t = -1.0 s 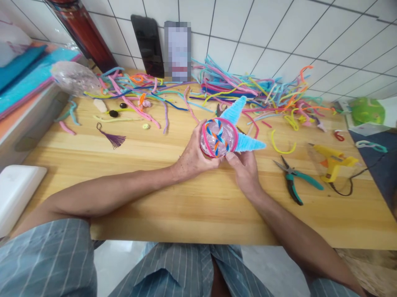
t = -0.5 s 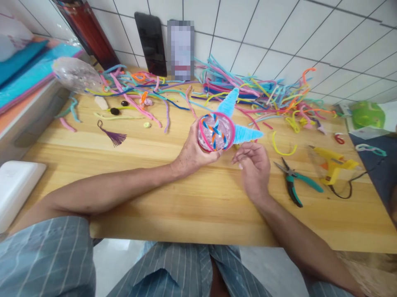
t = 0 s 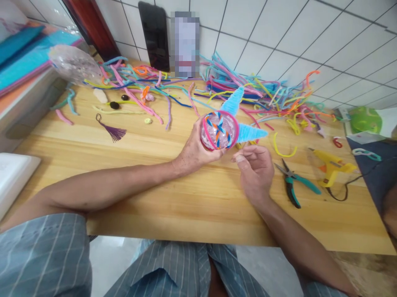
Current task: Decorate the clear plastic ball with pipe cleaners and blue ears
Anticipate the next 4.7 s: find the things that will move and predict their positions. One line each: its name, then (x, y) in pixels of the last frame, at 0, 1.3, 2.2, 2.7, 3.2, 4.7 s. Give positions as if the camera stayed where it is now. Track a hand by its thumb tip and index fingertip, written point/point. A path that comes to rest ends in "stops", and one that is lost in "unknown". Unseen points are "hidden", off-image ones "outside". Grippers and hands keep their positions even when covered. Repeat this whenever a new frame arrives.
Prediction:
clear plastic ball with pipe cleaners and blue ears: (220, 131) (220, 130) (220, 131) (223, 132) (223, 134) (229, 150)
left hand: (225, 152)/(211, 117) (227, 152)/(210, 116) (225, 152)/(212, 115) (227, 154)/(213, 118) (228, 156)/(214, 120) (233, 162)/(224, 138)
right hand: (235, 156)/(242, 150) (230, 159)/(234, 150) (260, 158)/(264, 158) (232, 159)/(221, 151) (231, 160)/(226, 148) (235, 173)/(241, 150)

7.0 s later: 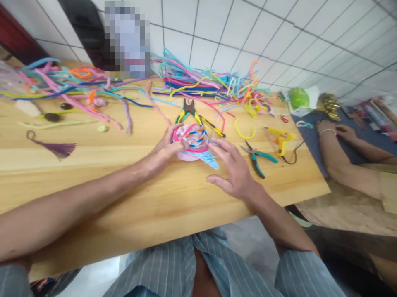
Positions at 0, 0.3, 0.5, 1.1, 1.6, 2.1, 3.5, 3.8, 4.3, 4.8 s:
yellow hot glue gun: (281, 138) (281, 138) (282, 138) (250, 146) (232, 152) stops
left hand: (191, 144)/(185, 126) (191, 144)/(184, 124) (193, 145)/(185, 125) (195, 147)/(183, 121) (195, 150)/(185, 121) stops
right hand: (205, 179)/(207, 146) (288, 157)/(292, 157) (275, 145)/(282, 145) (240, 153)/(237, 149) (230, 157)/(227, 152) (229, 159)/(225, 153) (227, 159)/(224, 154) (227, 158)/(224, 153) (228, 158)/(225, 153) (229, 158)/(227, 154)

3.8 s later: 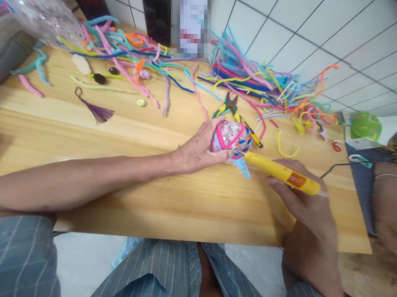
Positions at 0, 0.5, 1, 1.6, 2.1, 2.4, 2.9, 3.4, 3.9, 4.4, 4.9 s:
yellow hot glue gun: (283, 174) (285, 174) (287, 175) (283, 174) (287, 175) (287, 175) (287, 173) (293, 173) (286, 175) (285, 176) (289, 175)

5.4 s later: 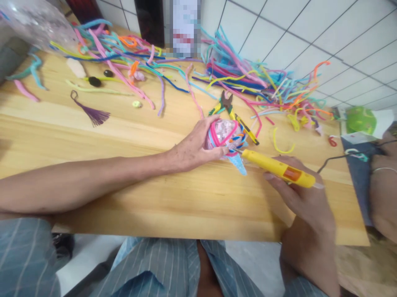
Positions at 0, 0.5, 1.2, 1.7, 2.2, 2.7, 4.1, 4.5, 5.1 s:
clear plastic ball with pipe cleaners and blue ears: (226, 137) (227, 138) (223, 140) (223, 140) (227, 129) (235, 133) (224, 144) stops
yellow hot glue gun: (279, 168) (277, 168) (352, 156) (334, 170) stops
left hand: (228, 153)/(222, 119) (227, 154)/(221, 118) (225, 157)/(219, 121) (226, 159)/(216, 123) (228, 154)/(212, 110) (232, 159)/(218, 120) (224, 168)/(225, 121) (223, 167)/(227, 124) (222, 126)/(218, 129)
right hand: (266, 173)/(263, 168) (264, 173)/(262, 167) (321, 160)/(318, 163) (313, 174)/(324, 182) (232, 165)/(228, 146) (236, 153)/(235, 141) (228, 155)/(235, 141) stops

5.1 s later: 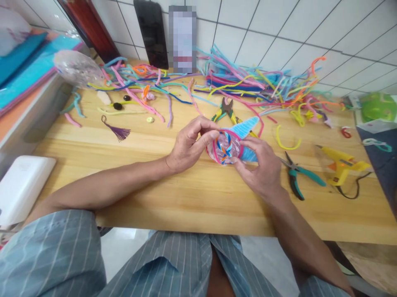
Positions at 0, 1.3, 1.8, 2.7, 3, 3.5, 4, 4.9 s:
left hand: (220, 133)/(217, 134) (201, 125)/(189, 143) (218, 161)/(231, 148) (221, 157)/(231, 152) (221, 156)/(231, 148) (220, 155)/(229, 144) (215, 152)/(233, 145) (218, 153)/(233, 143)
right hand: (230, 156)/(236, 143) (231, 155)/(235, 142) (230, 155)/(229, 142) (230, 155)/(229, 140) (232, 156)/(235, 141) (227, 155)/(227, 153) (230, 154)/(228, 151) (233, 151)/(228, 148)

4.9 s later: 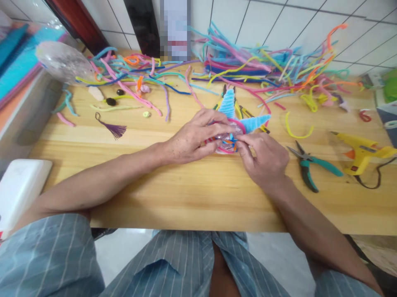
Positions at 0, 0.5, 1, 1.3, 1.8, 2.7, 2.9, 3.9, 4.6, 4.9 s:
left hand: (221, 145)/(239, 133) (225, 150)/(236, 135) (224, 150)/(239, 135) (224, 150)/(237, 134) (224, 151)/(237, 128) (232, 152)/(224, 116) (231, 150)/(221, 121) (229, 146)/(216, 122) stops
right hand: (238, 142)/(233, 139) (237, 142)/(231, 139) (238, 142)/(234, 140) (238, 141)/(233, 139) (240, 140)/(237, 138) (236, 139)/(232, 140) (234, 140)/(230, 140) (256, 138)/(254, 138) (234, 141)/(239, 139) (236, 142)/(242, 138)

